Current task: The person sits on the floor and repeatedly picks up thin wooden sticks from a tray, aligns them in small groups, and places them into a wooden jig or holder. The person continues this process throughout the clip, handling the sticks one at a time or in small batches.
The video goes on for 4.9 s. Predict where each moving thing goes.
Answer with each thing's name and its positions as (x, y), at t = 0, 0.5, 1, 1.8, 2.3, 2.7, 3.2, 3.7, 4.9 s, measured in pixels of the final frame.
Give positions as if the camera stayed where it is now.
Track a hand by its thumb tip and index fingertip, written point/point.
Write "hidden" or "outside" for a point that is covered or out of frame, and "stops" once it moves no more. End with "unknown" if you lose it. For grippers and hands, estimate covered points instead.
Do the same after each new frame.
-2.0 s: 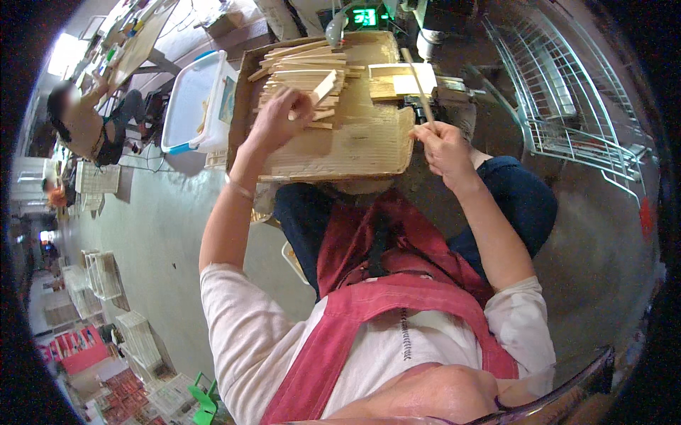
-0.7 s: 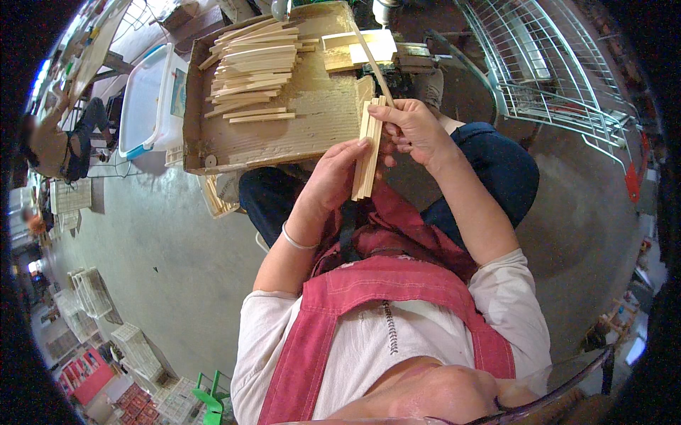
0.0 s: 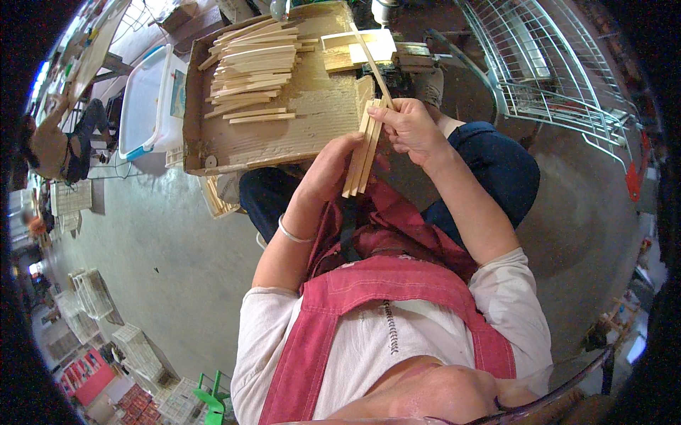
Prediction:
long thin wooden stick: (372, 66) (391, 84) (390, 75) (388, 78) (385, 67) (383, 66) (388, 77) (388, 71) (543, 33)
small bundle of flat wooden sticks: (363, 149) (341, 122) (318, 114) (347, 59) (356, 43) (354, 42) (340, 47) (352, 42) (345, 42)
left hand: (358, 136)/(379, 144) (346, 138)/(354, 143) (322, 134)/(330, 138) (341, 65)/(337, 64) (358, 53)/(348, 36) (360, 45)/(347, 32) (331, 63)/(306, 52) (357, 52)/(347, 31) (369, 47)/(368, 47)
right hand: (370, 108)/(380, 121) (395, 110)/(394, 96) (388, 99)/(387, 77) (401, 99)/(392, 81) (399, 99)/(392, 82) (397, 96)/(390, 79) (397, 94)/(390, 77) (398, 93)/(392, 74) (524, 48)/(522, 63)

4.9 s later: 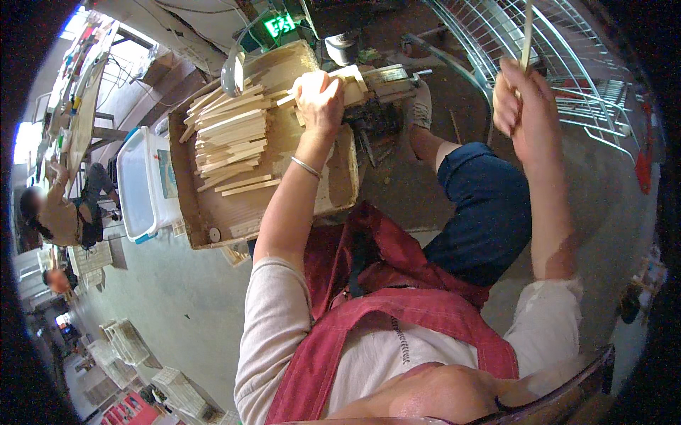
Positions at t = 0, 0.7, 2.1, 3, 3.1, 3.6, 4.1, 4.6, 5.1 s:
long thin wooden stick: (527, 37) hidden (538, 19) (448, 28) (446, 28) (459, 25) (484, 42) (365, 109) (365, 113)
drill press feed lever: hidden hidden (494, 22) (424, 36) (422, 35) (433, 46) (462, 4) hidden hidden
left hand: (340, 86)/(338, 88) (344, 83)/(340, 87) (338, 87)/(339, 85) (338, 86)/(340, 86) (338, 86)/(340, 86) (340, 85)/(340, 84) (333, 93)/(336, 90) (323, 99)/(320, 95) (283, 101)/(283, 106)

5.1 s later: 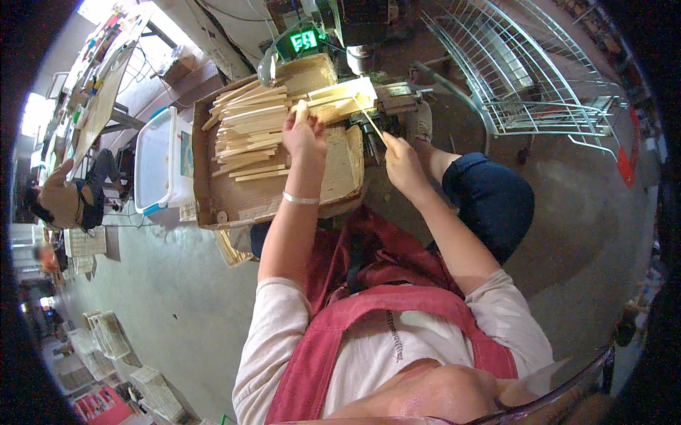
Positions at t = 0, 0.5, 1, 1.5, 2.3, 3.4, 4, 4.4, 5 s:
long thin wooden stick: (371, 121) (367, 120) (316, 137) (335, 108) (363, 125) (364, 113) (372, 124) (365, 115) (434, 89)
small bundle of flat wooden sticks: (326, 100) (278, 151) (331, 169) (324, 149) (316, 121) (329, 96) stops
left hand: (301, 103)/(300, 109) (285, 161)/(263, 152) (316, 163)/(299, 136) (324, 173)/(332, 172) (307, 139)/(312, 148) (344, 95)/(335, 85) (310, 105)/(294, 101) (338, 98)/(336, 90) (351, 92)/(349, 93)
right hand: (388, 146)/(384, 132) (375, 144)/(365, 124) (323, 175)/(321, 167) (352, 146)/(348, 137) (369, 143)/(359, 119) (381, 137)/(374, 116) (381, 137)/(373, 119) (381, 137)/(373, 119) (442, 138)/(439, 118)

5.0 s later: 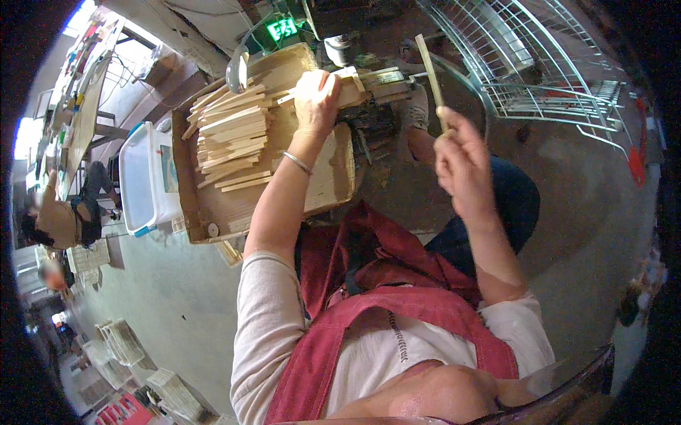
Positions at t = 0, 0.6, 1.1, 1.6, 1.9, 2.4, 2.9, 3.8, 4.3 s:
long thin wooden stick: (432, 81) hidden hidden hidden hidden hidden (505, 26) (445, 36) (430, 24)
drill press feed lever: hidden hidden hidden hidden hidden hidden (468, 32) (425, 43) (410, 32)
right hand: (441, 138)/(438, 114) outside outside outside outside outside (482, 28)/(471, 35) (432, 44)/(421, 48) (415, 28)/(409, 32)

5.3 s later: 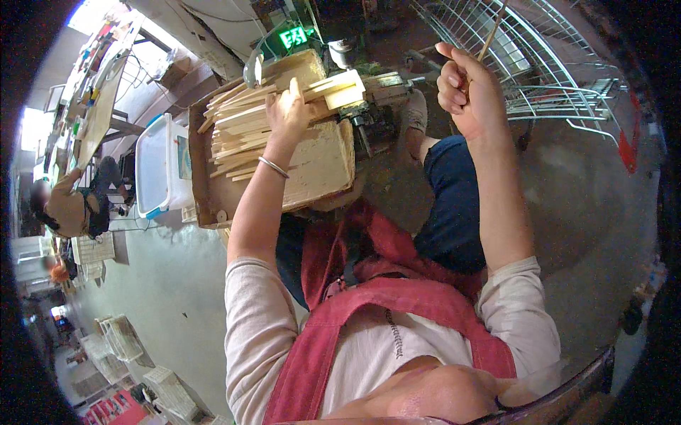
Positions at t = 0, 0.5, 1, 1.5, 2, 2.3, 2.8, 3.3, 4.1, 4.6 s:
long thin wooden stick: (491, 37) (427, 86) (397, 109) (394, 112) (387, 118) (385, 119) (376, 127) (369, 134) (370, 133) (375, 125)
small bundle of flat wooden sticks: (321, 88) (322, 121) (357, 156) (362, 160) (361, 171) (360, 175) (360, 180) (362, 189) (350, 189) (149, 175)
left hand: (303, 104)/(296, 82) (316, 145)/(319, 150) (341, 189)/(347, 182) (346, 194)/(348, 186) (349, 199)/(354, 192) (349, 202)/(353, 194) (352, 206)/(360, 199) (361, 214)/(369, 209) (329, 209)/(348, 207) (154, 177)/(133, 180)
right hand: (454, 50)/(443, 54) (396, 122)/(392, 124) (367, 153)/(372, 162) (367, 153)/(372, 162) (364, 157)/(374, 169) (364, 160)/(371, 170) (360, 165)/(365, 176) (356, 176)/(360, 181) (359, 177)/(360, 182) (366, 163)/(361, 170)

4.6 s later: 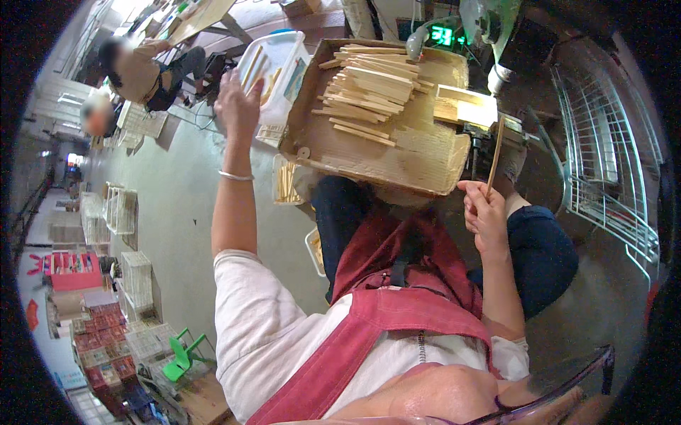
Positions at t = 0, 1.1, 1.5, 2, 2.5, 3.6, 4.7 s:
long thin wooden stick: (496, 156) (489, 149) (497, 153) (491, 139) (484, 143) (470, 139) (460, 140)
small bundle of flat wooden sticks: hidden (365, 101) (347, 109) (359, 136) (375, 160) (399, 178) (428, 205)
left hand: (260, 79)/(236, 70) (356, 109)/(349, 102) (355, 104)/(353, 105) (357, 129)/(363, 132) (381, 155)/(382, 159) (405, 175)/(409, 175) (425, 197)/(438, 201)
right hand: (471, 183)/(462, 186) (483, 179)/(480, 172) (492, 177)/(492, 164) (485, 161)/(489, 142) (476, 162)/(480, 141) (468, 156)/(466, 138) (444, 173)/(450, 184)

